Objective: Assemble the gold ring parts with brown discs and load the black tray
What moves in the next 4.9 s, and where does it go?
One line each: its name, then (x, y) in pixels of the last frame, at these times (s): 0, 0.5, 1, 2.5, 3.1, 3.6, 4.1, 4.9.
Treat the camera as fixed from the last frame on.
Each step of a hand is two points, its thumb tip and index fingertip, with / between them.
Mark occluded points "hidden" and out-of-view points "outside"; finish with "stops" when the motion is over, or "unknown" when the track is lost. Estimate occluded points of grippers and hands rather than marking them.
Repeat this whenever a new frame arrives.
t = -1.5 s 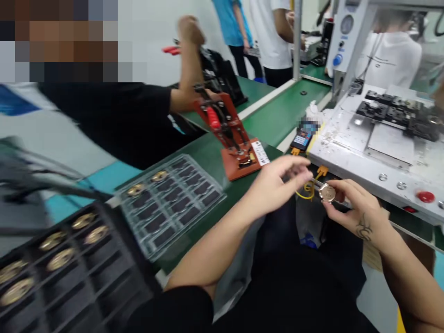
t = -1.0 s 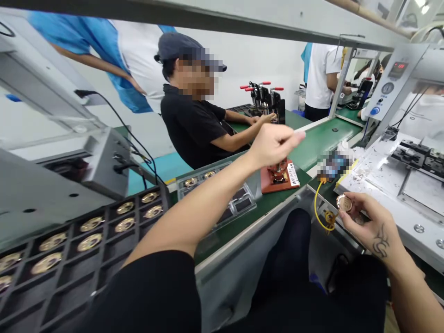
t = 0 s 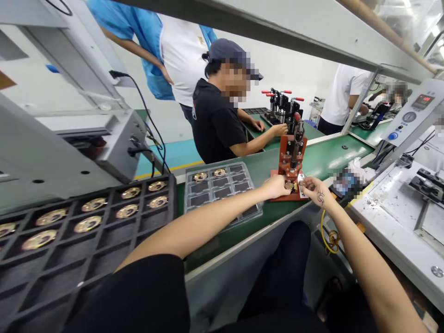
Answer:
gold ring part: (301, 183) (290, 186) stops
gold ring part: (288, 185) (254, 170) (244, 184) (285, 226) (163, 188) (132, 223) (152, 225) (159, 223)
gold ring part: (219, 172) (219, 172) (219, 172) (219, 172) (219, 172) (219, 172) (219, 172) (270, 183)
red-handled toggle press lever: (297, 117) (297, 117) (307, 110) (302, 155) stops
left hand: (292, 192)/(293, 187) (257, 177)/(253, 170) (252, 188)/(248, 176) (288, 224)/(278, 219) (178, 190)/(178, 190) (148, 219)/(148, 219) (172, 213)/(171, 213) (270, 185)/(266, 184)
right hand: (301, 188)/(302, 184) (290, 192)/(291, 186) (318, 92)/(292, 98) (294, 216)/(288, 212) (304, 234)/(303, 226) (314, 241)/(313, 234) (327, 255)/(325, 249) (351, 256)/(339, 256)

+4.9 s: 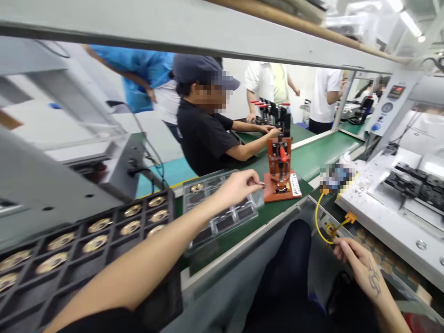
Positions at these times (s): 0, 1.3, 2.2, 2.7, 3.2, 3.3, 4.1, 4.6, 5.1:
gold ring part: (262, 184) outside outside outside outside stops
gold ring part: hidden outside outside (420, 191) (380, 268) (376, 269) (379, 270) (388, 267) (385, 267)
brown disc: hidden hidden hidden hidden hidden hidden hidden (410, 279) (403, 285)
left hand: (261, 186)/(256, 185) outside outside (419, 205)/(419, 191) (376, 275)/(384, 269) (372, 276)/(380, 271) (376, 280)/(382, 271) (396, 283)/(388, 263) (384, 262)/(388, 260)
right hand: (341, 241)/(332, 244) outside outside unknown

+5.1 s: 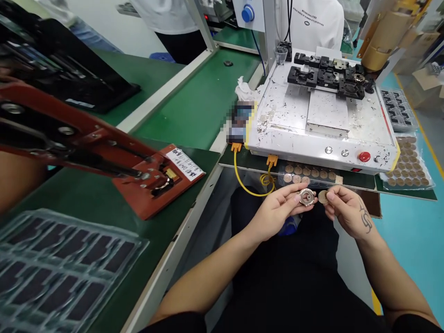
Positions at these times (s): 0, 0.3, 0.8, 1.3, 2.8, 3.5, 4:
gold ring part: (307, 196) (307, 198) (308, 199) (307, 196) (238, 197) (198, 179) (163, 180)
brown disc: (323, 196) (313, 199) (308, 199) (307, 195) (249, 187) (221, 166) (188, 169)
left hand: (303, 196)/(308, 185) (304, 197)/(310, 186) (306, 200)/(312, 188) (307, 205)/(310, 188) (93, 171)/(119, 177) outside outside
right hand: (327, 193)/(328, 201) (318, 197)/(321, 204) (313, 197)/(316, 205) (309, 199)/(314, 198) (255, 194)/(236, 181) (226, 181)/(215, 163) (189, 180)/(185, 166)

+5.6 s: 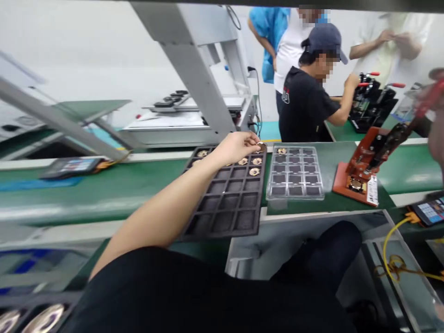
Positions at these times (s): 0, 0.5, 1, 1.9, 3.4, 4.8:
gold ring part: (261, 147) (239, 170) (238, 175) (241, 174) hidden hidden
gold ring part: (282, 151) (282, 151) (282, 151) (322, 158) hidden hidden
red-handled toggle press lever: (430, 97) (395, 154) stops
left hand: (261, 149)/(259, 146) (241, 173)/(240, 173) (247, 173)/(245, 171) (320, 159)/(319, 160) outside outside
right hand: outside/(407, 97) (389, 193)/(393, 169) unknown

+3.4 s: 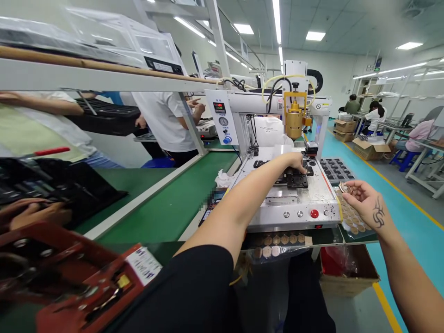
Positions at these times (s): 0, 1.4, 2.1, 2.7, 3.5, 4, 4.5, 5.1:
gold ring part: (304, 165) (239, 212) (268, 262) (272, 261) (260, 270) (264, 273) stops
gold ring part: (344, 188) (293, 167) stops
brown disc: hidden hidden hidden (298, 262) (290, 265) (274, 273) (270, 275) (271, 272)
left hand: (307, 175)/(302, 171) (255, 216)/(256, 203) (273, 271)/(276, 259) (277, 270)/(279, 260) (263, 268)/(272, 257) (262, 272)/(274, 258) (263, 274)/(275, 260) (269, 281)/(272, 259)
right hand: (340, 194)/(344, 186) (319, 179)/(320, 178) (278, 253)/(276, 250) (298, 265)/(295, 264) (290, 259)/(295, 266) (277, 267)/(284, 275) (274, 270)/(280, 279) (274, 276)/(275, 269)

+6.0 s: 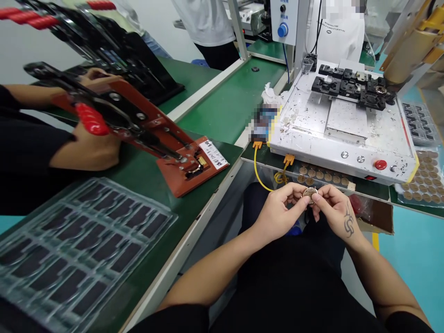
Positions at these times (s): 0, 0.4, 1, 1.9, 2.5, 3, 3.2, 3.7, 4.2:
gold ring part: (310, 193) (292, 187) (275, 177) (198, 154) (178, 168) (176, 171) stops
gold ring part: (195, 170) (195, 170) (195, 170) (186, 165) (78, 196) (61, 218) (38, 227) (101, 228) (118, 230)
brown disc: hidden hidden hidden hidden (74, 197) (55, 220) (31, 230) (93, 230) (112, 233)
brown disc: (310, 192) (294, 185) (282, 172) hidden hidden hidden hidden hidden hidden
red-handled toggle press lever: (92, 119) (92, 119) (106, 127) outside outside outside outside (50, 119) (50, 119)
left hand: (311, 198)/(311, 195) (299, 193)/(299, 191) (115, 97)/(86, 140) (198, 169)/(194, 167) (86, 210)/(90, 195) (62, 226)/(74, 205) (40, 234)/(57, 213) (100, 251)/(101, 216) (65, 258)/(102, 232)
right hand: (312, 194)/(315, 201) (299, 200)/(292, 183) (282, 182)/(279, 166) (207, 159)/(207, 153) (193, 171)/(189, 164) unknown

